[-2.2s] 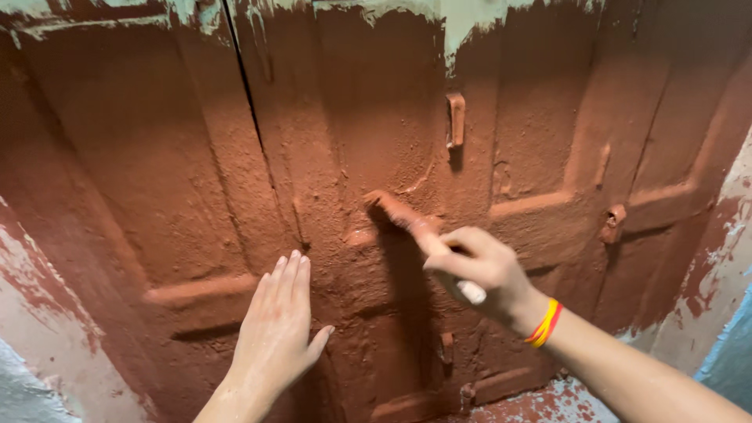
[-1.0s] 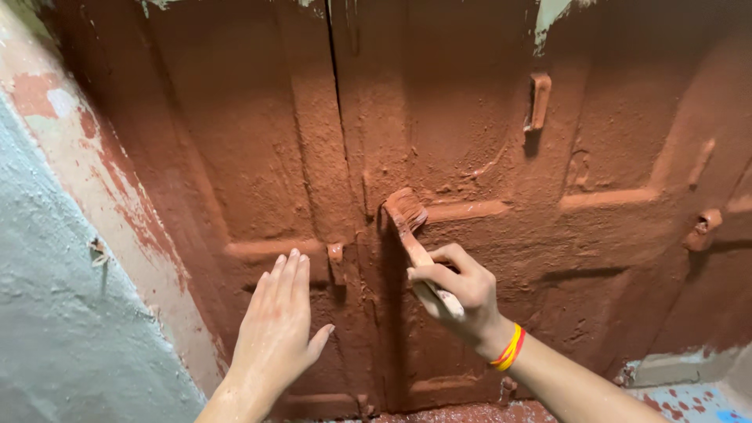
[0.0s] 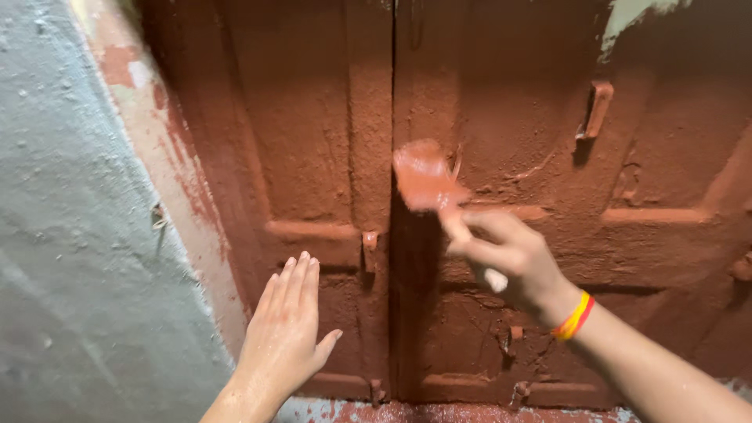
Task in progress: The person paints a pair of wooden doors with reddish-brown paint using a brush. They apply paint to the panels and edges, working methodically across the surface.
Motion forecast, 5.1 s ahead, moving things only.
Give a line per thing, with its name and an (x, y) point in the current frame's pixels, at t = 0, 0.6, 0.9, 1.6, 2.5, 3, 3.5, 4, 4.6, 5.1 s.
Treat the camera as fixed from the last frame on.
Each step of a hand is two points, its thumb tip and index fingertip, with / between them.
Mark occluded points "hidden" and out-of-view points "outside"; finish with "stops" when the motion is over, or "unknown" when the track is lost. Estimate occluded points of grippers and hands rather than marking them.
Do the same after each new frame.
wide paintbrush with wooden handle: (448, 214) (451, 240) (437, 263) (442, 254) (436, 241) (426, 334) (432, 217) (384, 265) (345, 186) (333, 238)
left hand: (334, 332)/(312, 258) (355, 292)/(345, 224) (348, 293)/(340, 228) (366, 306)/(351, 239) (354, 306)/(336, 245) (357, 311)/(343, 249) (357, 296)/(341, 235) (322, 284)/(306, 221) (297, 267)/(282, 202) (288, 253)/(272, 192)
right hand: (474, 262)/(459, 247) (472, 289)/(456, 272) (451, 312)/(438, 296) (448, 292)/(439, 283) (443, 288)/(438, 278) (436, 377)/(427, 360) (439, 258)/(431, 247) (392, 310)/(380, 294) (355, 230)/(337, 213) (346, 270)/(325, 254)

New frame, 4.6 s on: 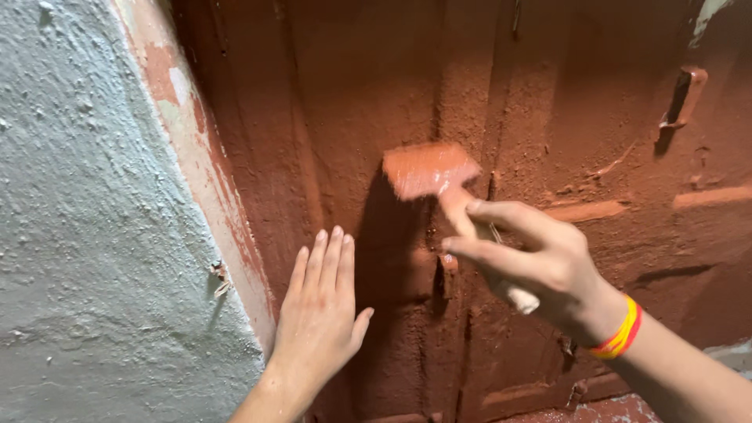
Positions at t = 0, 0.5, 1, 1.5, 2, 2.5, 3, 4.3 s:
wide paintbrush with wooden handle: (456, 207) (436, 272) (438, 225) (427, 282) (457, 197) (485, 281) (562, 245) (432, 289)
left hand: (368, 310)/(345, 234) (352, 294)/(329, 223) (336, 293)/(315, 224) (337, 294)/(317, 226) (336, 297)/(321, 228) (335, 295)/(314, 230) (340, 296)/(315, 234) (348, 356)/(322, 280)
right hand: (475, 259)/(455, 242) (459, 308)/(436, 293) (451, 267)/(435, 252) (455, 322)/(432, 305) (477, 250)/(456, 227) (512, 327)/(496, 311) (578, 280)/(574, 267) (446, 332)/(435, 321)

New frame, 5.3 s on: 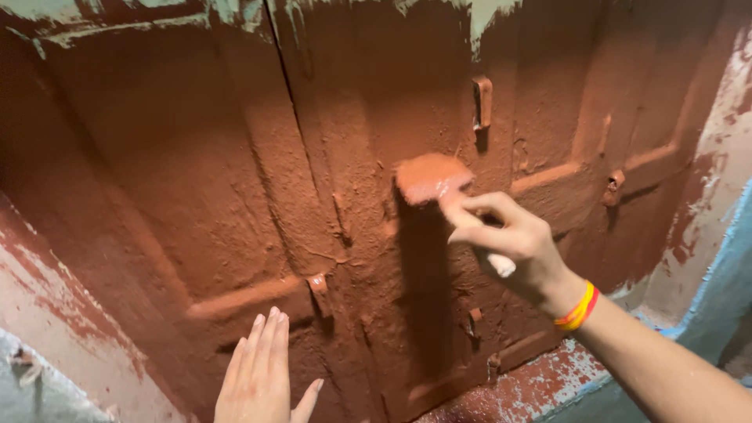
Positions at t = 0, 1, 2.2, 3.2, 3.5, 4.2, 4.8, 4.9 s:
wide paintbrush with wooden handle: (454, 209) (490, 218) (378, 237) (371, 235) (397, 253) (574, 171) (633, 155) (622, 165)
left hand: (316, 381)/(278, 311) (399, 340)/(364, 276) (352, 356)/(313, 292) (332, 363)/(296, 297) (353, 356)/(321, 290) (456, 302)/(430, 244) (512, 291)/(484, 236) (514, 292)/(485, 237)
right hand: (472, 239)/(459, 234) (505, 252)/(499, 242) (411, 287)/(401, 275) (394, 284)/(382, 273) (424, 299)/(412, 290) (584, 199)/(588, 190) (636, 180)/(642, 175) (627, 193)/(631, 187)

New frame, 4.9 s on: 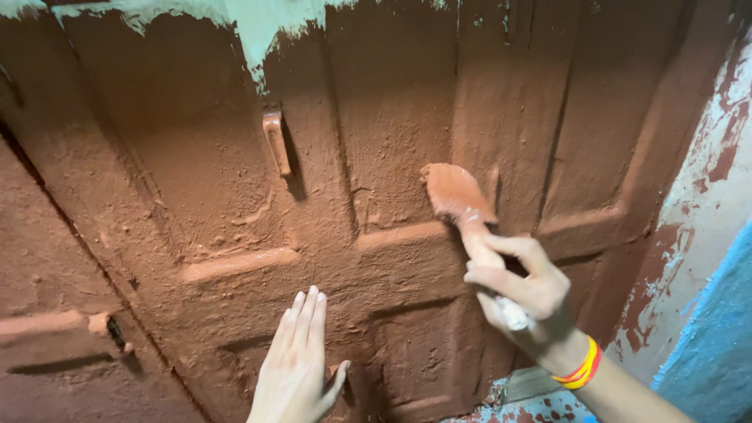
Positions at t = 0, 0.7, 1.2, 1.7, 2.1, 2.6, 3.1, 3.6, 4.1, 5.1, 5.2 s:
wide paintbrush with wooden handle: (475, 237) (434, 264) (478, 165) (477, 219) (487, 229) (453, 183) (473, 257) (451, 232) (446, 180) (409, 199) (402, 167)
left hand: (346, 363)/(319, 293) (322, 371)/(294, 300) (348, 331)/(318, 262) (374, 327)/(345, 261) (366, 326)/(339, 252) (340, 313)/(317, 235) (349, 332)/(322, 261) (349, 328)/(324, 257) (357, 321)/(331, 247) (339, 316)/(315, 242) (336, 308)/(315, 231)
right hand: (479, 275)/(472, 271) (446, 297)/(439, 292) (487, 188)/(478, 192) (499, 260)/(493, 257) (506, 258)/(498, 253) (473, 237)/(462, 229) (486, 288)/(480, 285) (469, 259)/(458, 256) (465, 228)/(455, 224) (423, 229)/(413, 228) (419, 202)/(405, 203)

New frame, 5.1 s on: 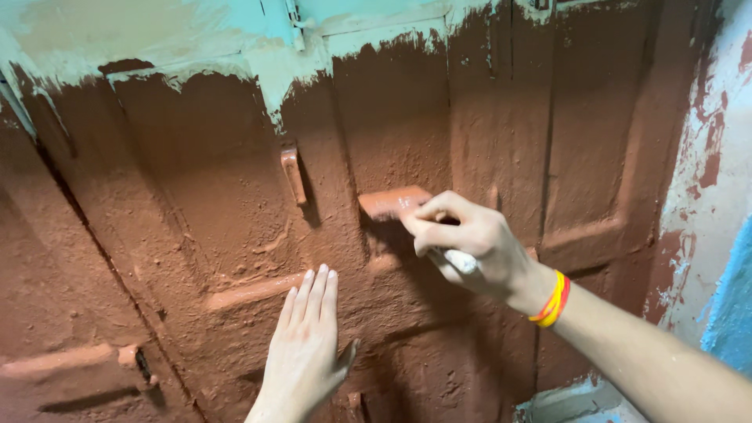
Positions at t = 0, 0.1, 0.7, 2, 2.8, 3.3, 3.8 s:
wide paintbrush with wooden handle: (414, 220) (405, 191) (416, 289) (534, 194) (579, 238) (599, 200) (553, 284)
left hand: (355, 339)/(330, 267) (352, 331)/(328, 257) (351, 328)/(329, 254) (421, 288)/(399, 213) (460, 281)/(444, 208) (476, 281)/(459, 211) (448, 304)/(430, 236)
right hand: (429, 247)/(419, 246) (423, 222)/(410, 223) (430, 325)/(424, 320) (547, 217)/(544, 213) (604, 262)/(597, 260) (615, 233)/(615, 227) (578, 314)/(571, 304)

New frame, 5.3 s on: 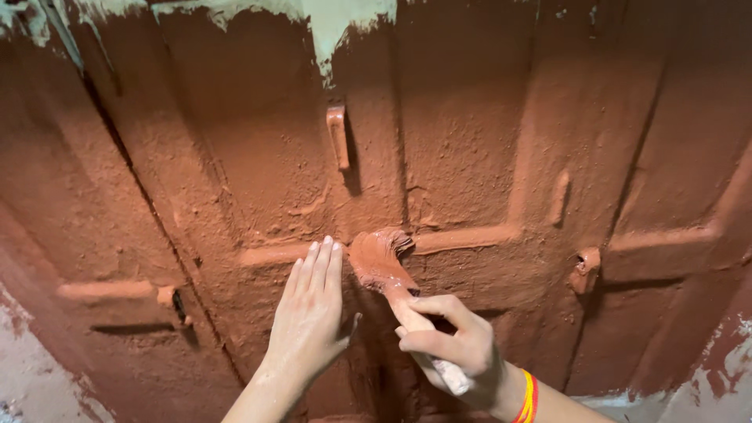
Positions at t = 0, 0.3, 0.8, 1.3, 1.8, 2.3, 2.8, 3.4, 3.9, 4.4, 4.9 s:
wide paintbrush with wooden handle: (403, 304) (472, 248) (497, 227) (425, 308) (333, 218) (328, 299) (315, 268) (265, 168) (290, 270) (249, 233) (236, 224)
left hand: (355, 317)/(335, 243) (353, 327)/(340, 245) (380, 329)/(372, 243) (349, 352)/(334, 266) (284, 333)/(261, 255) (257, 341)/(243, 264) (275, 342)/(257, 265) (247, 293)/(225, 219) (235, 296)/(215, 223) (223, 294)/(195, 218) (207, 299)/(171, 222)
right hand: (404, 334)/(405, 338) (493, 286)/(485, 279) (513, 265)/(502, 261) (437, 336)/(435, 338) (351, 259)/(334, 256) (344, 342)/(324, 334) (325, 293)/(308, 288) (282, 200)/(262, 205) (301, 316)/(280, 306) (265, 273)/(241, 265) (248, 269)/(227, 262)

